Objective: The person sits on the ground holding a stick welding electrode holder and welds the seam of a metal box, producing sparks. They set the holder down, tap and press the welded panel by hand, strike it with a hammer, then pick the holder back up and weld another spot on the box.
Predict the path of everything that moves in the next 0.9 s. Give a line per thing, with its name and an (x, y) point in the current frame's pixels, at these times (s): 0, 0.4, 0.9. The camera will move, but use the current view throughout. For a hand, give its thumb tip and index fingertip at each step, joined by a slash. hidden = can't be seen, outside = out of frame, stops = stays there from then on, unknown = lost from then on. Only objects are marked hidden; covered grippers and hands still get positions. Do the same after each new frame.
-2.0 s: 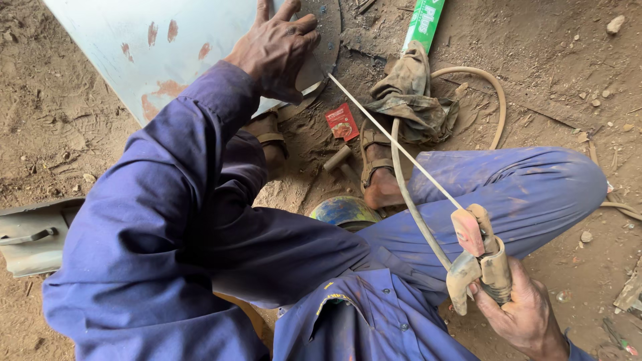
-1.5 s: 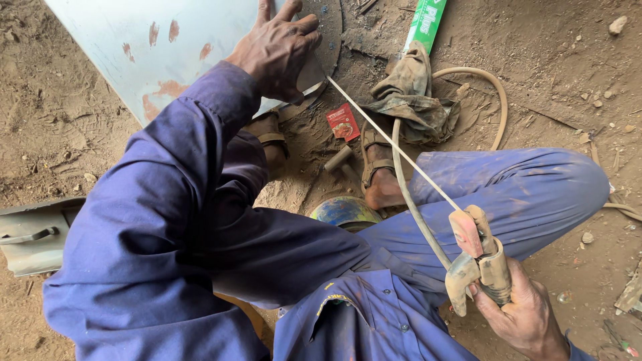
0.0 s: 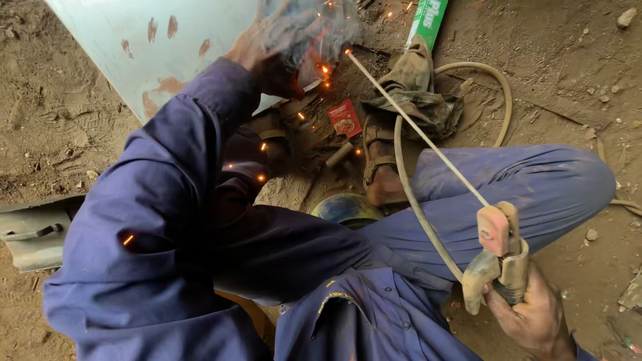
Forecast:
welding electrode holder with red jaw: (503, 257) (489, 258) (556, 229)
left hand: (304, 97)/(319, 18) (299, 98)/(329, 8) (301, 106)/(323, 23)
right hand: (482, 283)/(503, 265) (479, 286)/(497, 258) (516, 273)/(525, 242)

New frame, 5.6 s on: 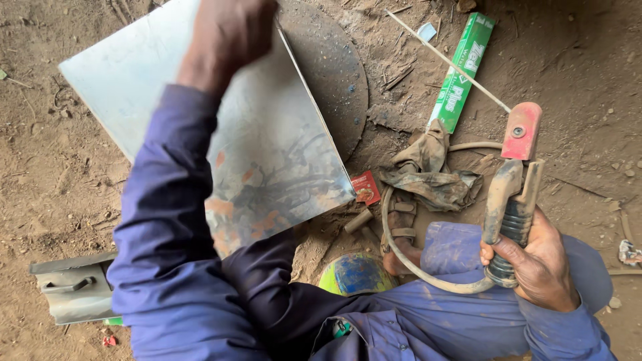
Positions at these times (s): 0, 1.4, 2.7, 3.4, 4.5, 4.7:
welding electrode holder with red jaw: (515, 191) (514, 189) (440, 146) (438, 147) (449, 146) (446, 147)
left hand: (279, 27)/(277, 22) (322, 43)/(303, 47) stops
right hand: (491, 238)/(494, 214) (490, 245)/(491, 219) (432, 201)/(444, 183) (431, 200)/(443, 178) (435, 201)/(447, 183) (435, 200)/(448, 184)

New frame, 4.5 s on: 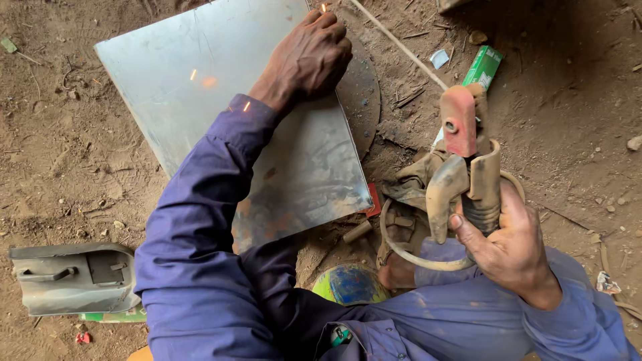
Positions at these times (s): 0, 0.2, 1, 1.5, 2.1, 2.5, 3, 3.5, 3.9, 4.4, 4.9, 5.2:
welding electrode holder with red jaw: (469, 165) (467, 166) (460, 167) (459, 168) (503, 157) (530, 160) (530, 165) (490, 189) (482, 207) (465, 207) (461, 206) (458, 205)
left hand: (348, 53)/(336, 55) (347, 55)/(334, 57) (350, 50)/(331, 61) (350, 54)/(332, 61) (345, 57)/(332, 57) (351, 120)/(339, 115) (342, 128)/(338, 118) (340, 137)/(331, 118) (348, 171)/(344, 123) (325, 132)/(325, 110) (327, 122)/(332, 104) (321, 119)/(333, 96)
right hand: (452, 216)/(464, 200) (453, 215)/(466, 200) (450, 217)/(461, 198) (449, 218)/(461, 189) (473, 213)/(484, 197) (494, 218)/(506, 199) (497, 223)/(509, 200) (475, 242)/(488, 231) (475, 260)/(488, 230) (466, 259)/(478, 226) (463, 258)/(473, 227) (461, 257)/(472, 226)

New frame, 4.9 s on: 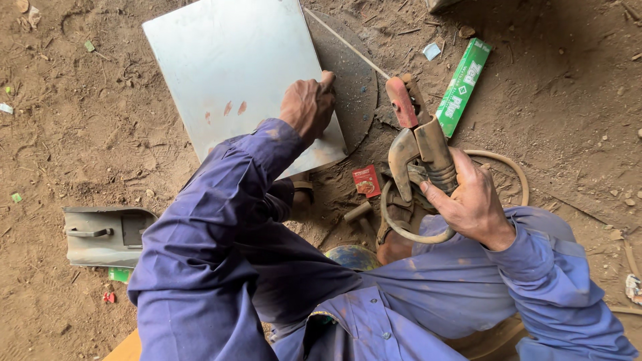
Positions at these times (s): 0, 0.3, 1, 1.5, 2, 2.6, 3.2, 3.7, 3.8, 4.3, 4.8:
welding electrode holder with red jaw: (421, 136) (419, 136) (418, 134) (419, 136) (422, 136) (419, 136) (417, 136) (425, 133) (423, 135) (422, 135) (434, 138)
left hand: (319, 88)/(325, 75) (317, 90)/(328, 72) (316, 92)/(326, 72) (321, 96)/(326, 83) (321, 97)/(326, 93) (313, 93)/(338, 78) (323, 105)/(323, 96) (323, 96)/(324, 94) (325, 97)/(322, 99) (327, 94)/(325, 80) (317, 104)/(338, 89)

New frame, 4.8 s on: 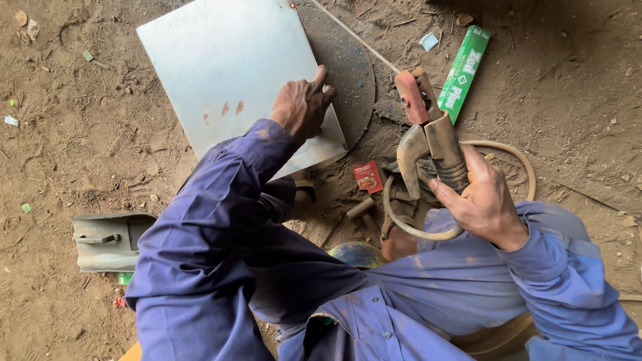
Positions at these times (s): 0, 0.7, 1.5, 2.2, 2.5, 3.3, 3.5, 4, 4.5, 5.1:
welding electrode holder with red jaw: (431, 130) (443, 175) (444, 173) (445, 170) (444, 170) (442, 171) (441, 171) (441, 172) (453, 167) (454, 164)
left hand: (312, 101)/(333, 85) (328, 96)/(329, 93) (324, 90)/(331, 81) (330, 92)/(336, 76) (329, 94)/(334, 81) (326, 91)/(334, 79) (329, 91)/(331, 87) (333, 95)/(334, 91) (322, 98)/(331, 95) (328, 89)/(332, 75)
right hand: (434, 182)/(443, 152) (444, 221)/(455, 190) (444, 220)/(454, 191) (447, 221)/(451, 197) (447, 221)/(451, 198) (445, 221)/(450, 199) (445, 220)/(449, 199) (444, 222)/(451, 199) (451, 217)/(457, 202) (451, 215)/(457, 196)

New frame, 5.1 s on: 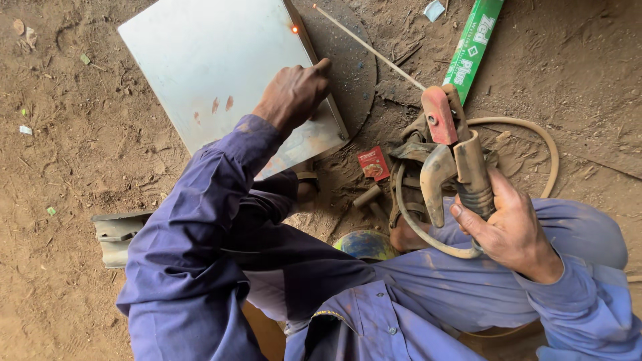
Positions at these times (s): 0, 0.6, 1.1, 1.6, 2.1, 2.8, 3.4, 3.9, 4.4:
welding electrode holder with red jaw: (457, 152) (462, 155) (465, 151) (630, 177) (617, 205) (515, 281) (504, 272) stops
left hand: (320, 76)/(324, 60) (318, 101)/(313, 108) (327, 97)/(328, 99) (309, 100)/(326, 72) (225, 124)/(232, 86) (304, 184)/(314, 144) (374, 203)/(378, 190) (388, 206)/(389, 187) (363, 234)/(355, 215)
right hand: (454, 208)/(461, 187) (462, 212)/(470, 186) (462, 207)/(470, 188) (620, 193)/outside (633, 202)/(635, 197) (510, 217)/(508, 218) (491, 273)/(498, 252) unknown

